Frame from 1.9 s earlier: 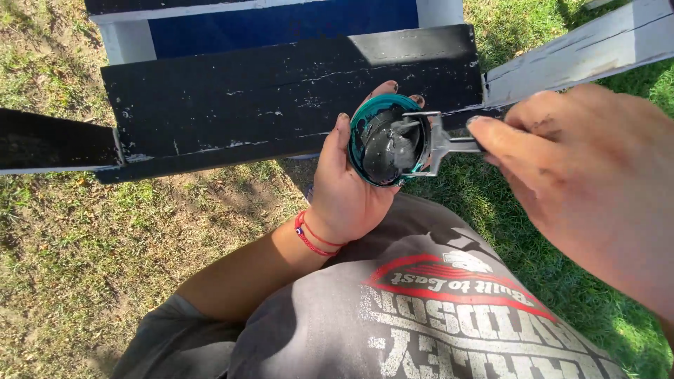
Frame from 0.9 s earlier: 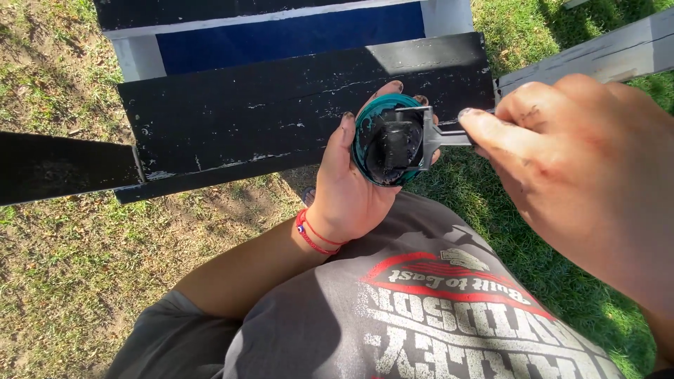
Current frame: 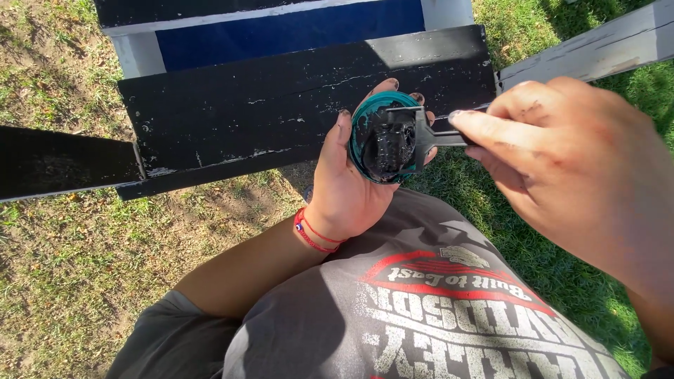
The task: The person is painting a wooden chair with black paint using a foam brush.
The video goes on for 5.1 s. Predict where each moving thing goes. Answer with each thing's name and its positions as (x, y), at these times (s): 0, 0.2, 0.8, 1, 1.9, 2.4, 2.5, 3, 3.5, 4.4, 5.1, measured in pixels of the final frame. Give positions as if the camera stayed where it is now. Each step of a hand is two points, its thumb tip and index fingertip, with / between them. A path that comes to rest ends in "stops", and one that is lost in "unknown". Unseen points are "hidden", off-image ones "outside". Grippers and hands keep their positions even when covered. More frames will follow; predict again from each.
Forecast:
teal lid with black paint: (388, 138) (383, 135) (389, 136) (388, 138) (456, 189) (451, 217) (446, 213) (428, 215) (433, 217) (434, 210) (428, 207)
small black foam paint roller: (450, 138) (448, 131) (470, 133) (498, 149) (578, 114) (583, 112) (602, 106) (616, 102) (601, 107) (580, 114) (554, 121)
left hand: (346, 111)/(392, 83) (340, 111)/(389, 80) (343, 111)/(393, 82) (342, 112)/(395, 84) (428, 179)/(447, 141) (423, 218)/(442, 173) (416, 212)/(438, 168) (397, 205)/(425, 167) (404, 208)/(430, 168) (408, 203)/(428, 164) (403, 198)/(424, 159)
right hand: (477, 138)/(458, 122) (474, 134)/(458, 122) (493, 146)/(477, 118) (499, 166)/(500, 133) (572, 127)/(557, 132) (575, 122)/(560, 136) (597, 117)/(575, 128) (605, 115)/(586, 124) (588, 117)/(575, 141) (567, 123)/(559, 148) (546, 128)/(538, 155)

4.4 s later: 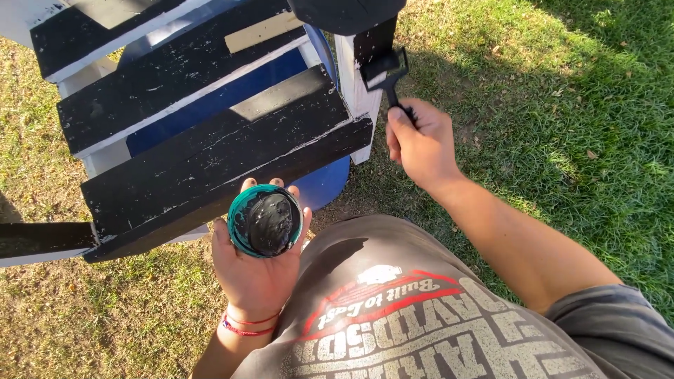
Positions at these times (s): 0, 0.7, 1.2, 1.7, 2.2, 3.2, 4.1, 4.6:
small black foam paint roller: (394, 102) (375, 115) (373, 97) (377, 103) (375, 113) (378, 115) (384, 121) (381, 110)
right hand: (392, 113)/(390, 137) (374, 123)/(375, 149) (373, 107)/(363, 122) (377, 112)/(372, 133) (373, 119)/(374, 148) (378, 121)/(376, 146) (382, 128)/(381, 149) (379, 115)/(384, 143)

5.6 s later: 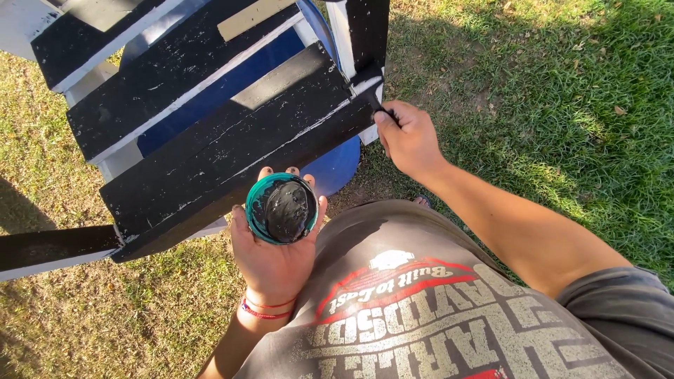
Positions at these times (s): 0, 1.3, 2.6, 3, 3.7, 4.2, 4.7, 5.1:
teal lid with black paint: (281, 207) (279, 209) (280, 205) (275, 202) (267, 198) stops
small black foam paint roller: (377, 106) (386, 119) (386, 98) (419, 78) (408, 82) (403, 69) (399, 81) (392, 97)
left hand: (238, 206)/(266, 171) (234, 207)/(264, 173) (236, 201)/(266, 168) (231, 198)/(262, 167) (221, 195)/(254, 162) (218, 198)/(253, 165) (224, 196)/(257, 163) (224, 201)/(254, 168)
right hand: (378, 115)/(377, 131) (388, 124)/(391, 144) (391, 103)/(397, 132) (432, 80)/(433, 73) (459, 90)/(418, 76) (432, 58)/(450, 68) (430, 73)/(420, 81) (395, 100)/(395, 89)

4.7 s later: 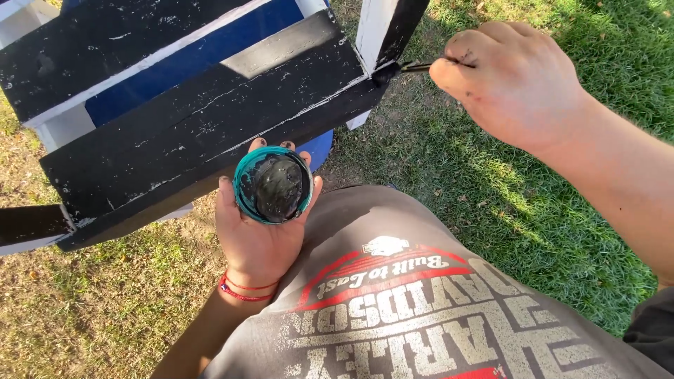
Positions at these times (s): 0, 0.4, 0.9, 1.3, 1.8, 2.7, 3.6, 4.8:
small black foam paint roller: (424, 66) (419, 84) (429, 92) (422, 87) (434, 68) (437, 54) (423, 47) (464, 18)
left hand: (223, 178)/(259, 143) (225, 184)/(258, 148) (222, 191)/(256, 151) (228, 188)/(263, 150) (229, 192)/(262, 153) (231, 185)/(263, 147) (232, 191)/(263, 152) (235, 192)/(267, 153)
right hand: (458, 62)/(449, 69) (420, 87)/(424, 75) (431, 92)/(412, 86) (428, 92)/(402, 79) (421, 68)/(410, 64) (420, 62)/(419, 53) (414, 47)/(405, 44) (444, 11)/(453, 18)

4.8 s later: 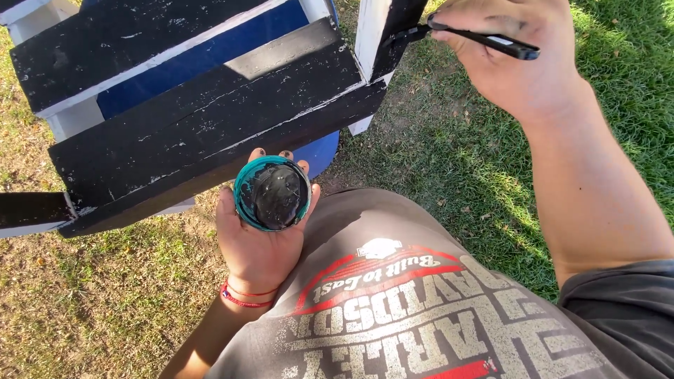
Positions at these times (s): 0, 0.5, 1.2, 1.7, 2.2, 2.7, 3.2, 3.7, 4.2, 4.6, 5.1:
teal lid with black paint: (272, 193) (273, 193) (271, 194) (268, 195) (268, 195) (267, 195) (266, 197) (273, 201) (276, 204) (275, 207) (286, 205)
small black foam paint roller: (453, 31) (414, 72) (453, 27) (457, 19) (431, 59) (417, 40) (457, 27) (449, 49) (447, 40) (451, 34) (459, 51)
left hand: (225, 189)/(260, 153) (226, 188)/(261, 152) (225, 189)/(259, 154) (220, 191)/(255, 155) (221, 193)/(256, 155) (219, 193)/(255, 156) (217, 195)/(253, 159) (228, 198)/(260, 162) (229, 202)/(258, 167) (229, 208)/(256, 168) (237, 204)/(270, 163)
right hand: (433, 24)/(442, 30) (404, 73)/(397, 72) (428, 32)/(434, 22) (443, 23)/(448, 21) (426, 65)/(423, 64) (417, 41)/(412, 40) (442, 27)/(445, 20) (447, 53)/(447, 44) (447, 41)/(446, 39) (453, 36)/(456, 28) (464, 52)/(469, 45)

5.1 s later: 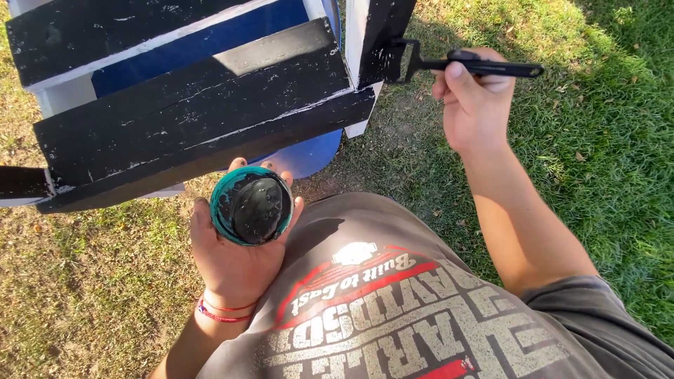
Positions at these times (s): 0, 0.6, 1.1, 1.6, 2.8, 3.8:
teal lid with black paint: (252, 205) (266, 185) (253, 179) (238, 175) (234, 172) (225, 176)
small black foam paint roller: (444, 65) (333, 154) (256, 167) (265, 154) (403, 114) (394, 110)
left hand: (198, 200)/(241, 161) (213, 167)/(263, 135) (202, 163)/(256, 132) (188, 161)/(238, 127) (185, 150)/(235, 126) (173, 157)/(222, 134)
right hand: (450, 66)/(455, 60) (315, 156)/(326, 144) (239, 179)/(244, 161) (257, 156)/(264, 143) (398, 121)/(407, 128) (385, 113)/(393, 111)

